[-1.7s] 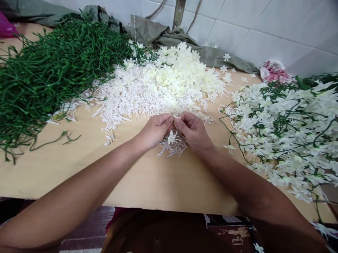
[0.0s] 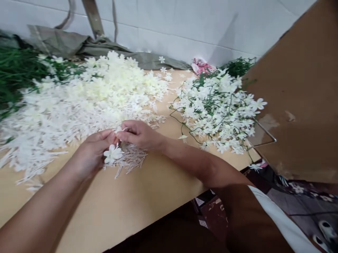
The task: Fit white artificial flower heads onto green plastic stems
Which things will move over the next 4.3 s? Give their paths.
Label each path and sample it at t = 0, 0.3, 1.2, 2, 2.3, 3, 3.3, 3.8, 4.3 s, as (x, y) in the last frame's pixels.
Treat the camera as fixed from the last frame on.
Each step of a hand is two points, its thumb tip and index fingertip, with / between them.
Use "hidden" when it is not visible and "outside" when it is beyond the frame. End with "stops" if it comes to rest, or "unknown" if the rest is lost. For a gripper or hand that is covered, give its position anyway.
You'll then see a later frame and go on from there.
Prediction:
white flower head: hidden hidden hidden hidden hidden (150, 96) (143, 104) (130, 119) (119, 127)
left hand: (123, 136)/(112, 144) (123, 131)/(116, 145) (128, 135)/(131, 142) (128, 134)/(130, 134) (128, 133)/(124, 134) (129, 132)/(125, 132) (128, 131)/(125, 132) (126, 130)/(126, 129) (127, 130)/(124, 132)

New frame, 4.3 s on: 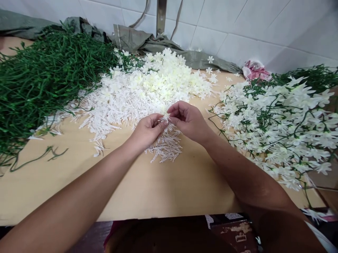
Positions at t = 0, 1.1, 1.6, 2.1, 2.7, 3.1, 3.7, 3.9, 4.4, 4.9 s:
left hand: (172, 122)/(168, 123) (166, 121)/(164, 124) (165, 121)/(161, 127) (163, 121)/(163, 122) (158, 123)/(160, 109) (159, 124)/(163, 112) (164, 124)/(166, 113) (162, 119)/(163, 117) (164, 122)/(162, 121) (164, 124)/(162, 129)
right hand: (170, 119)/(170, 115) (166, 119)/(171, 117) (167, 117)/(170, 114) (178, 105)/(183, 107) (171, 117)/(171, 119) (166, 120)/(168, 122) (165, 122)/(171, 122) (166, 119)/(172, 118) (162, 122)/(171, 120) (158, 133)/(165, 118)

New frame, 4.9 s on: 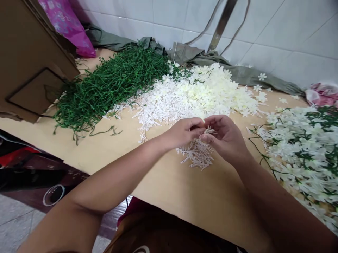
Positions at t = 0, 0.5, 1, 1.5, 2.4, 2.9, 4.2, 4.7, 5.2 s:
forked green plastic stem: hidden hidden hidden hidden hidden (137, 98) (190, 140) (191, 140) (190, 143)
left hand: (204, 130)/(201, 134) (202, 123)/(198, 129) (206, 128)/(202, 129) (203, 128)/(201, 133) (149, 106)/(149, 101) (144, 102)/(143, 102) (203, 130)/(198, 139) (205, 129)/(192, 138) (199, 131)/(193, 139)
right hand: (198, 136)/(206, 125) (206, 126)/(212, 133) (210, 124)/(214, 133) (193, 139)/(202, 132) (213, 125)/(222, 136) (209, 125)/(218, 136) (211, 126)/(213, 139) (206, 125)/(209, 139) (201, 130)/(212, 141)

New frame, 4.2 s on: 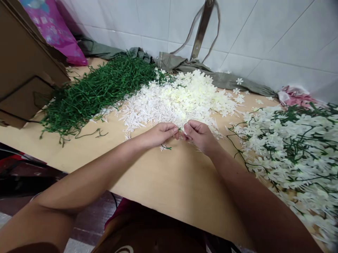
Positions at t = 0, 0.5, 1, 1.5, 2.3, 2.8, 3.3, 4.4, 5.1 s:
white flower head: (184, 129) (181, 130) (181, 132) (181, 131) (181, 132) (179, 131) (179, 132) (183, 127) (157, 120)
forked green plastic stem: (170, 139) (170, 139) (171, 142) (171, 143) (171, 139) (166, 142) (165, 144) (171, 135) (171, 110)
left hand: (181, 130)/(177, 138) (181, 128)/(171, 137) (179, 131)/(173, 138) (180, 131)/(173, 138) (182, 129)/(172, 137) (180, 129)/(171, 136) (182, 133)/(172, 139) (183, 121)/(175, 132) (172, 111)/(171, 115)
right hand: (183, 125)/(189, 137) (180, 125)/(186, 138) (180, 130)/(189, 139) (180, 129)/(188, 138) (178, 128)/(184, 138) (175, 130)/(185, 140) (173, 133)/(181, 141) (180, 124)/(186, 134) (191, 115)/(192, 128)

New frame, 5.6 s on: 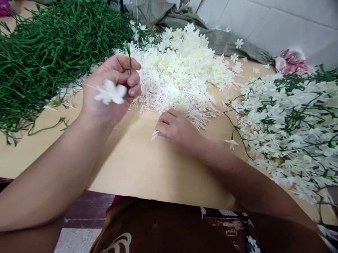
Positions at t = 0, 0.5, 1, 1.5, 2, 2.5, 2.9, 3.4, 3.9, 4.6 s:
white flower head: (110, 93) (168, 127) (176, 122) (177, 122) (175, 122) (174, 122) stops
forked green plastic stem: (130, 67) (163, 107) (170, 102) (170, 100) (169, 98) (167, 97) (168, 96) (168, 97) (168, 95) (171, 97)
white plastic stamen piece: (155, 134) (186, 100) (187, 100) (184, 102) hidden hidden hidden (184, 95) (183, 98) hidden
left hand: (135, 72)/(133, 73) (170, 106)/(172, 104) (179, 101)/(176, 104) (179, 100)/(174, 103) (177, 100)/(176, 101) (178, 101)/(177, 100) (180, 99)/(179, 99) (178, 99)/(176, 98) (179, 99)/(174, 96) (184, 103)/(175, 102)
right hand: (159, 130)/(158, 132) (191, 102)/(189, 107) (191, 102)/(193, 107) (188, 102)/(190, 108) (187, 101)/(190, 106) (188, 102)/(188, 106) (189, 100)/(190, 105) (183, 100)/(189, 104) (177, 104)/(183, 102) (171, 111)/(178, 99)

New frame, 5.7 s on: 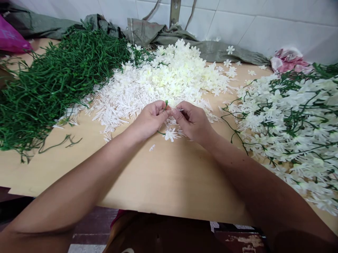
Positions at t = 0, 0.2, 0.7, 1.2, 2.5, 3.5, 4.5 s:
white flower head: (171, 134) (173, 137) (175, 137) (165, 137) (164, 150) (166, 153) (160, 150)
forked green plastic stem: (164, 110) (165, 111) (167, 111) (168, 117) (162, 131) (164, 134) (161, 128)
white flower head: (173, 111) (174, 111) (174, 111) (179, 108) (172, 117) (173, 120) (175, 117)
left hand: (173, 113)/(168, 114) (171, 113)/(167, 116) (171, 112)/(169, 115) (171, 113)/(170, 123) (175, 115)/(164, 126) (176, 117)/(167, 128) (175, 112)/(168, 125)
right hand: (168, 112)/(178, 119) (168, 110)/(178, 119) (168, 108)/(177, 117) (178, 106)/(189, 115) (166, 117)/(181, 124) (168, 118)/(178, 123) (174, 113)/(180, 122)

